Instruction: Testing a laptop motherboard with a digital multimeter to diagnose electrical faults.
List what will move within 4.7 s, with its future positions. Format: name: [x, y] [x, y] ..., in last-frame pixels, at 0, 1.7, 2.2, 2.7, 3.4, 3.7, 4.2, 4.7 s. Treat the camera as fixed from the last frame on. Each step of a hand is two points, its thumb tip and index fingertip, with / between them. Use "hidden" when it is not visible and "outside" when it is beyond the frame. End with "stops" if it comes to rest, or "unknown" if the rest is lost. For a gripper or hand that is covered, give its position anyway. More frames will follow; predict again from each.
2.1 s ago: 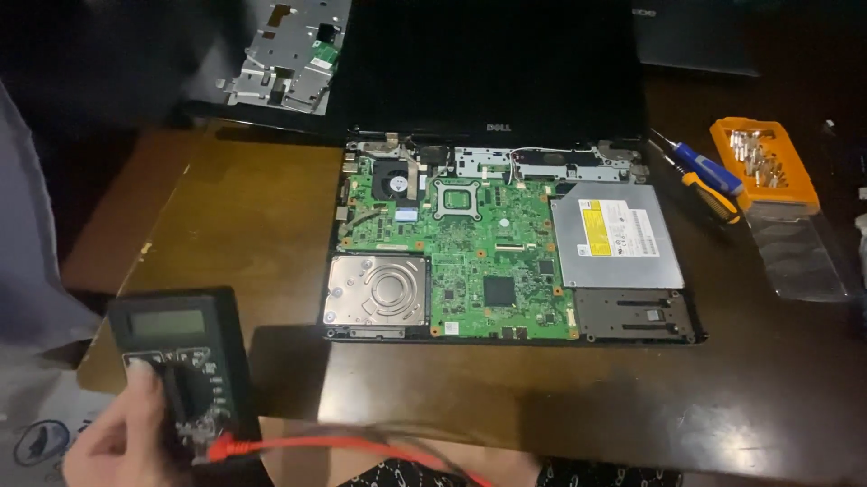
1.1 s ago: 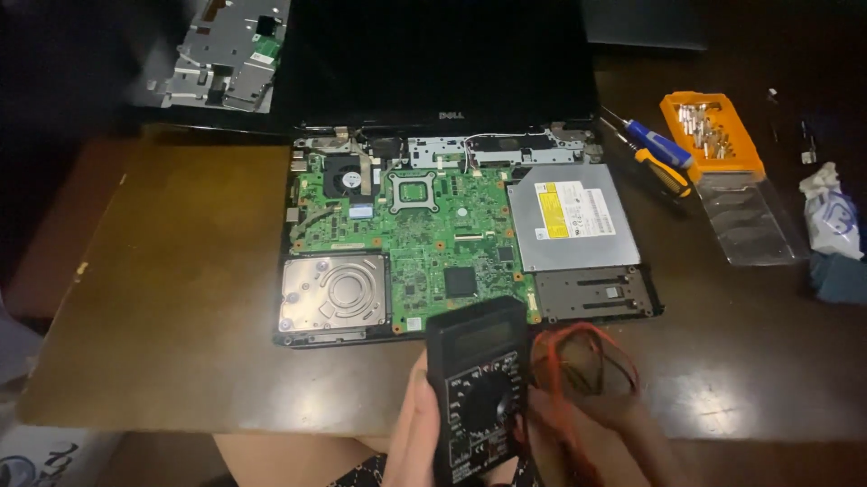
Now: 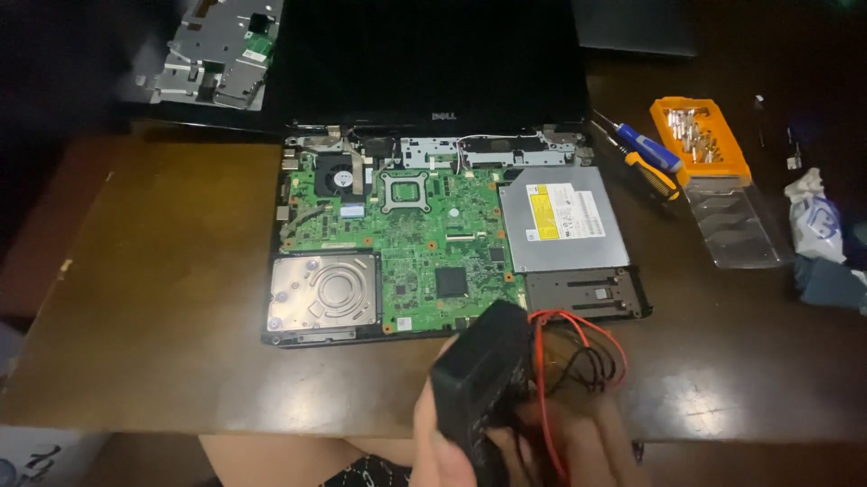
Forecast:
black digital multimeter: [482, 386] [210, 310] [329, 265] [336, 252] [333, 221] stops
red test probe with lead: hidden hidden hidden hidden [551, 227] [504, 196] [468, 255] [418, 190]
left hand: [429, 425]/[453, 346] [165, 284]/[205, 287] [298, 248]/[277, 225] [309, 240]/[251, 206] [521, 221]/[516, 219] [484, 192]/[484, 185] [476, 279]/[472, 264] [423, 192]/[428, 193]

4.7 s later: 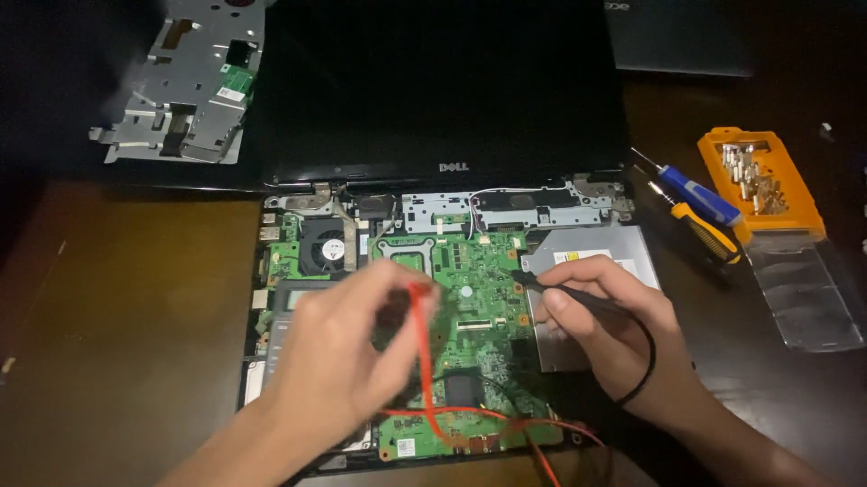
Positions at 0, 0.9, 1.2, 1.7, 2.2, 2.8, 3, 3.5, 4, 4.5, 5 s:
red test probe with lead: [419, 298] [460, 369] [466, 361] [400, 284] [460, 342] [455, 351] [454, 343] [465, 336] [465, 355] [464, 375] [463, 395]
black test probe with lead: [568, 295] [562, 314] [558, 310] [561, 312] [554, 324] [523, 330] [514, 330] [499, 329] [497, 329] [502, 330] [516, 330]
left hand: [425, 301]/[432, 299] [465, 378]/[466, 369] [462, 358]/[471, 350] [417, 282]/[409, 284] [465, 353]/[464, 346] [476, 437]/[453, 386] [479, 451]/[441, 396] [482, 396]/[445, 403] [483, 396]/[471, 397] [475, 391]/[465, 395] [505, 430]/[462, 414]
right hand: [553, 300]/[541, 287] [541, 319]/[542, 310] [543, 317]/[543, 311] [544, 316]/[540, 312] [539, 333]/[536, 317] [520, 353]/[505, 328] [512, 367]/[500, 335] [523, 380]/[498, 345] [520, 385]/[502, 347] [521, 371]/[504, 342] [523, 352]/[510, 322]

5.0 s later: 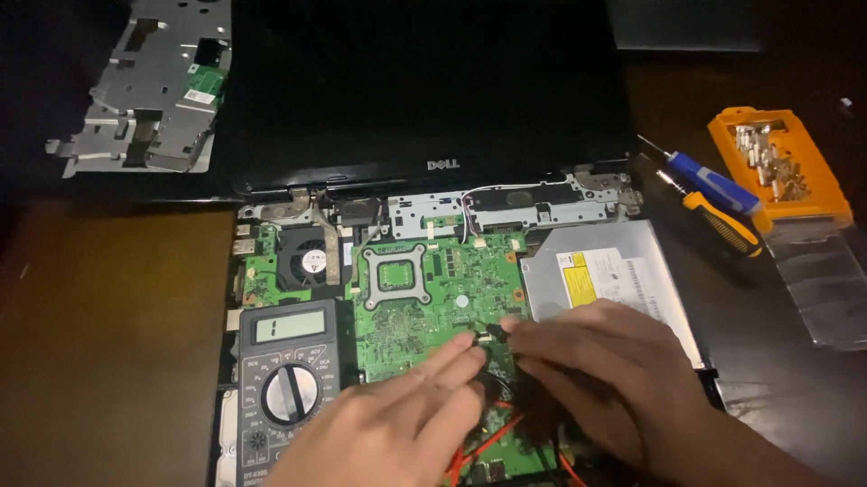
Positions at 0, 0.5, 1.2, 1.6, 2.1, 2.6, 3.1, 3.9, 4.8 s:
red test probe with lead: [461, 419] [466, 397] [283, 254] [377, 236] [362, 256] [361, 259] [352, 250] [358, 267] [355, 252]
black test probe with lead: [518, 344] [558, 336] [568, 223] [542, 260] [548, 277] [491, 296] [421, 333] [446, 307] [448, 311]
left hand: [508, 460]/[459, 440] [467, 407]/[477, 385] [286, 255]/[280, 238] [391, 246]/[393, 217] [373, 250]/[378, 241] [370, 257]/[376, 249] [364, 245]/[369, 238] [374, 257]/[373, 243] [369, 249]/[372, 231]
right hand: [526, 368]/[510, 335] [526, 340]/[515, 316] [557, 193]/[559, 217] [525, 229]/[532, 241] [537, 250]/[542, 269] [482, 273]/[483, 294] [419, 326]/[415, 333] [440, 283]/[444, 314] [437, 293]/[439, 319]

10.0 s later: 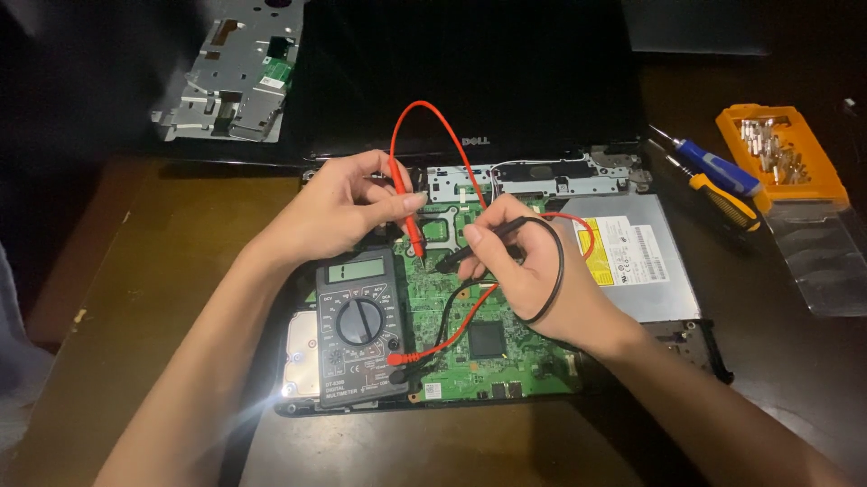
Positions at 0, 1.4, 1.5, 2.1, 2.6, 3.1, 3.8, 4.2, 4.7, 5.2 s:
right hand: [470, 230]/[472, 253] [475, 225]/[473, 253] [473, 226]/[473, 253] [470, 231]/[472, 253] [470, 230]/[473, 254] [484, 216]/[480, 243] stops

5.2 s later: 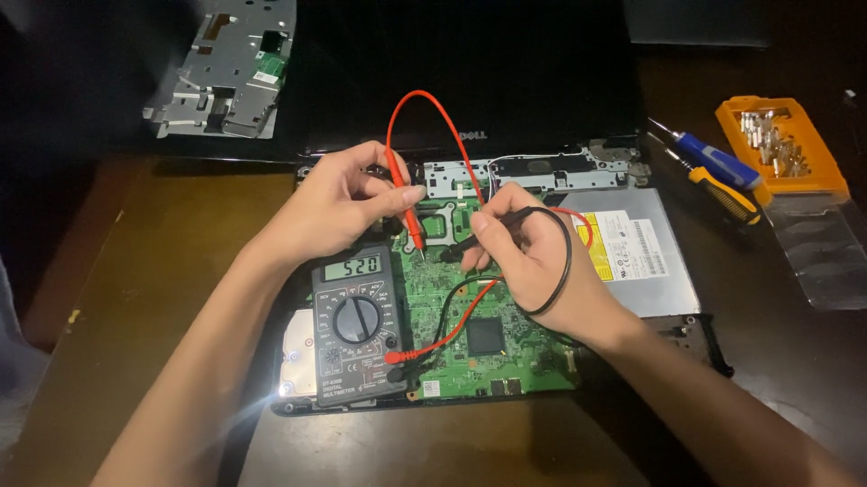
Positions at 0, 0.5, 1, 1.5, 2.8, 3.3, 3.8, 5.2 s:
black test probe with lead: [482, 237] [484, 237] [482, 240] [483, 241] [501, 236] stops
right hand: [477, 218]/[474, 246] [480, 218]/[474, 247] [476, 218]/[473, 247] [476, 220]/[473, 247] [504, 208]/[495, 243] [504, 207]/[496, 243] [505, 207]/[496, 242] [507, 202]/[496, 233]

